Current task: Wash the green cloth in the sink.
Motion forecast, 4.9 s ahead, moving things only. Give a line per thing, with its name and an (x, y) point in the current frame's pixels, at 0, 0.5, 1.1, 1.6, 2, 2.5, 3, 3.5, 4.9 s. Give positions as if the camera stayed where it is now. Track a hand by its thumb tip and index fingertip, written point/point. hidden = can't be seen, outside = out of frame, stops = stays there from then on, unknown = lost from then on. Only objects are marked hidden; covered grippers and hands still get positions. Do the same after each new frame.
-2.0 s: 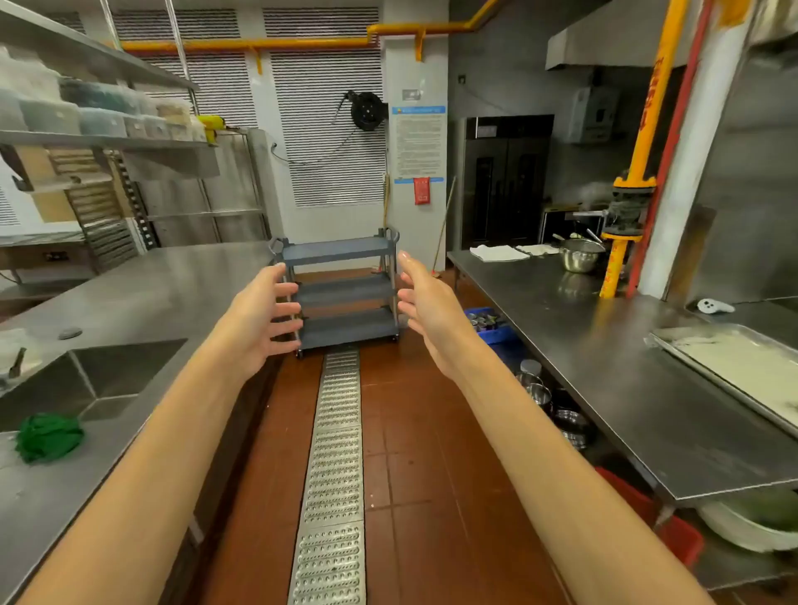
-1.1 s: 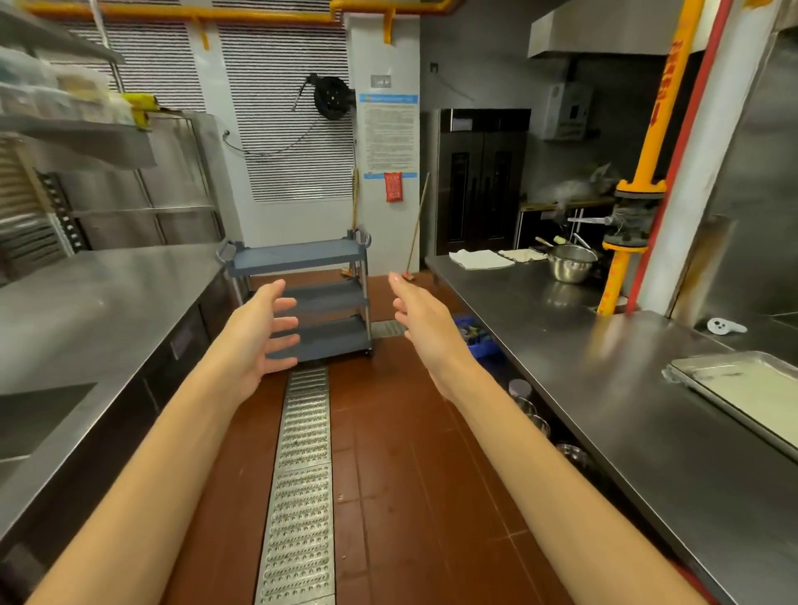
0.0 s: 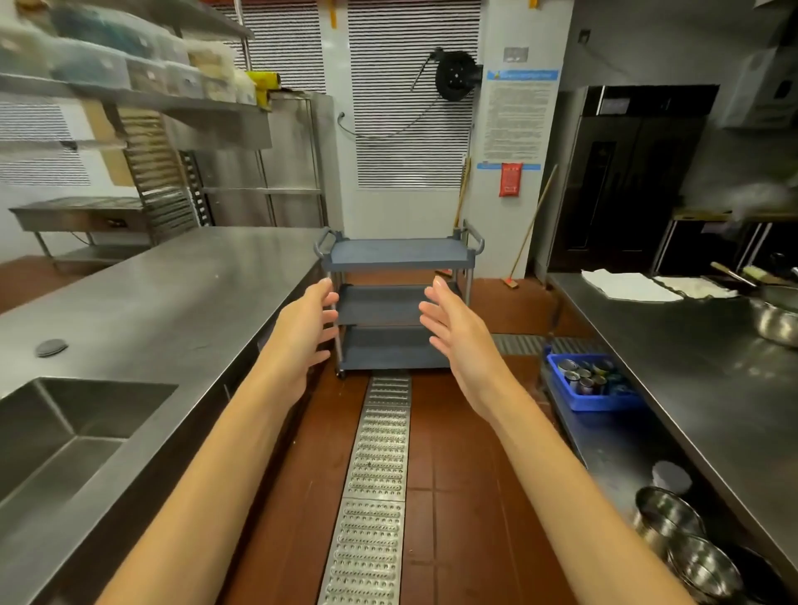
left hand: (327, 282)/(339, 292) (252, 261)/(268, 272) (138, 248)/(156, 260) outside outside outside outside outside outside
right hand: (434, 283)/(421, 283) (318, 246)/(311, 244) (211, 229)/(197, 234) (48, 283)/(23, 294) outside outside outside outside outside

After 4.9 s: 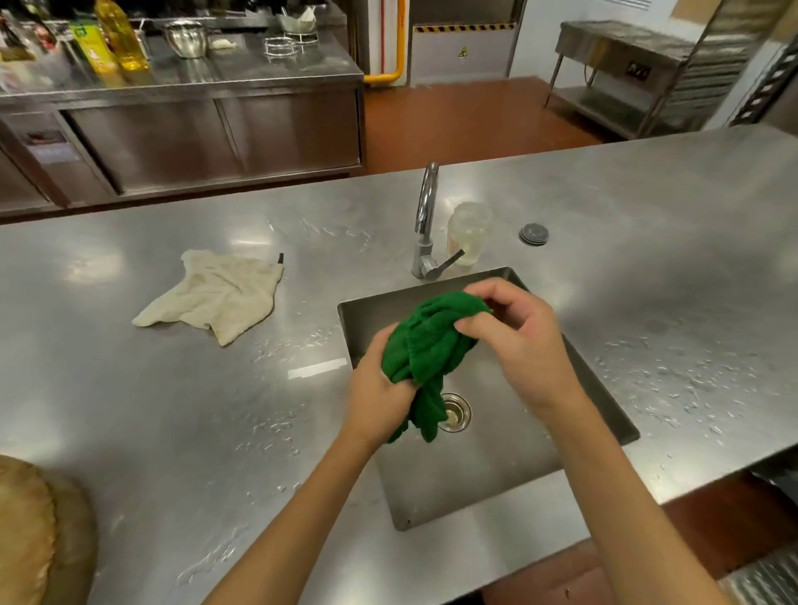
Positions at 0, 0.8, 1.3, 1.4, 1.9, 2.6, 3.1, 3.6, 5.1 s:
green cloth: (430, 349) (513, 336) (498, 336) (488, 336) (483, 372) (481, 356) (465, 352) (479, 333) (465, 321)
left hand: (428, 365)/(412, 325) (559, 313)/(514, 282) (577, 369)/(536, 303) (562, 355)/(522, 307) (538, 344)/(516, 300) (530, 359)/(508, 301) (465, 304)/(497, 331) (493, 295)/(514, 305) (478, 290)/(476, 293)
right hand: (458, 321)/(451, 309) (556, 308)/(511, 311) (538, 311)/(500, 317) (544, 308)/(504, 318) (541, 336)/(531, 273) (518, 344)/(512, 313) (512, 351)/(511, 320) (529, 332)/(498, 281) (500, 334)/(506, 267)

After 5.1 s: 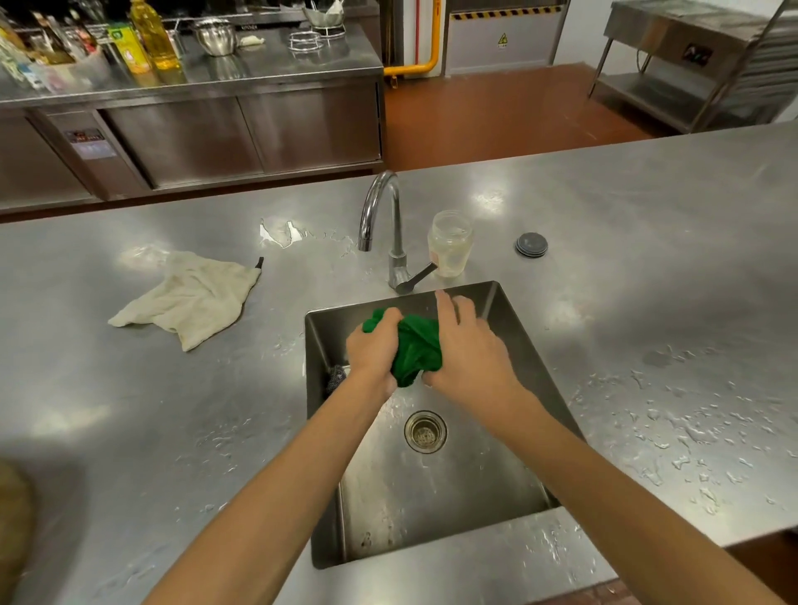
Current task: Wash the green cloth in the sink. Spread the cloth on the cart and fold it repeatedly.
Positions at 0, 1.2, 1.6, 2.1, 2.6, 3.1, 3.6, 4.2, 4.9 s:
green cloth: (413, 347) (470, 284) (458, 288) (464, 312) (462, 310) (484, 364) (524, 476) (608, 580) outside
left hand: (405, 321)/(404, 324) (484, 251)/(490, 255) (470, 257)/(476, 260) (473, 281)/(480, 281) (436, 273)/(436, 263) (441, 345)/(449, 332) (530, 438)/(531, 399) (675, 495)/(614, 469) outside
right hand: (425, 373)/(438, 297) (432, 335)/(441, 337) (423, 340)/(433, 340) (433, 357)/(448, 354) (495, 298)/(487, 296) (517, 338)/(529, 330) (546, 411)/(562, 394) (777, 538)/outside outside

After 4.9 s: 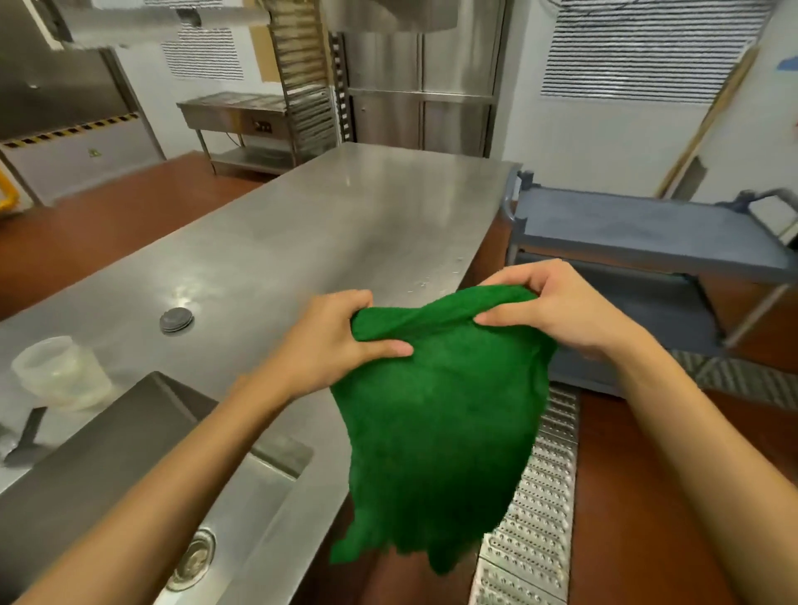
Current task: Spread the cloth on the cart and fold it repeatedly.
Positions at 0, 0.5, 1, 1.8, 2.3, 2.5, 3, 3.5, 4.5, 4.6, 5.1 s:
green cloth: (439, 418) (576, 318) (626, 325) (618, 314) (603, 263) (593, 260) (574, 258) (595, 222) (609, 175) (608, 166) (591, 157)
left hand: (414, 348)/(368, 333) (579, 285)/(554, 303) (628, 258)/(597, 282) (569, 271)/(557, 270) (566, 219)/(572, 259) (567, 217)/(573, 261) (547, 229)/(550, 238) (574, 183)/(577, 191) (579, 135)/(585, 138) (580, 129)/(585, 131) (575, 119)/(578, 117)
right hand: (480, 320)/(471, 301) (646, 261)/(638, 249) (692, 314)/(693, 310) (676, 269)/(673, 311) (661, 218)/(624, 253) (652, 211)/(617, 246) (648, 218)/(615, 250) (638, 205)/(633, 223) (673, 154)/(676, 162) (658, 149)/(661, 157) (658, 139)/(655, 140)

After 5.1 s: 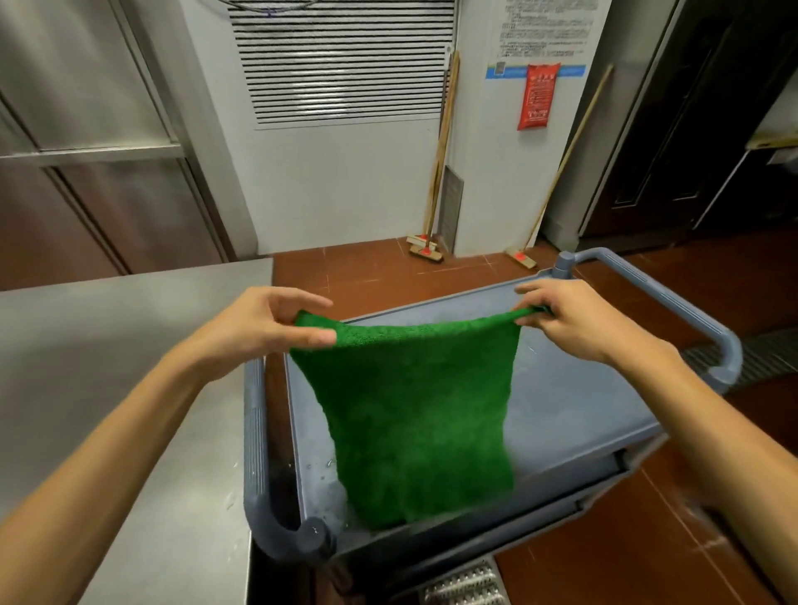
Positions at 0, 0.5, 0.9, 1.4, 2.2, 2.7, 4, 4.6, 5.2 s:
green cloth: (414, 412) (381, 330) (363, 263) (378, 300) (384, 361) (385, 361) (390, 394) (393, 409) (398, 430)
left hand: (334, 342)/(337, 309) (287, 283)/(280, 284) (280, 207)/(273, 206) (312, 304)/(309, 299) (332, 422)/(328, 418) (334, 426)/(330, 423) (341, 479)/(337, 480) (346, 505)/(345, 502) (341, 538)/(340, 536)
right hand: (522, 318)/(512, 315) (460, 252)/(457, 257) (435, 187)/(434, 190) (438, 283)/(427, 282) (446, 401)/(429, 386) (446, 404)/(434, 392) (465, 446)/(452, 432) (471, 464)/(456, 448) (479, 484)/(463, 466)

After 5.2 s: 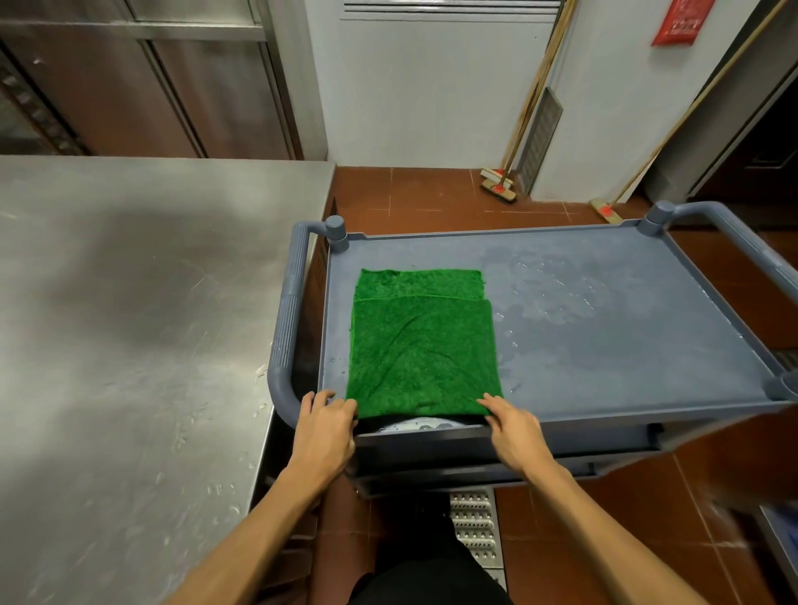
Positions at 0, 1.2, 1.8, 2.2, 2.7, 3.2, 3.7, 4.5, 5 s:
green cloth: (421, 346) (438, 391) (450, 448) (462, 486) (473, 529) (486, 581) outside (570, 574) (614, 439)
left hand: (348, 424)/(348, 421) (345, 495)/(351, 466) (360, 559)/(361, 550) (372, 596)/(369, 590) outside outside (401, 599)/(413, 593) (461, 483)/(470, 476) (472, 343)/(481, 344)
right hand: (491, 414)/(479, 395) (519, 464)/(501, 440) (544, 517)/(520, 490) (563, 554)/(537, 525) outside/(562, 586) outside (636, 602)/(622, 598) (711, 529)/(692, 517) (771, 412)/(755, 402)

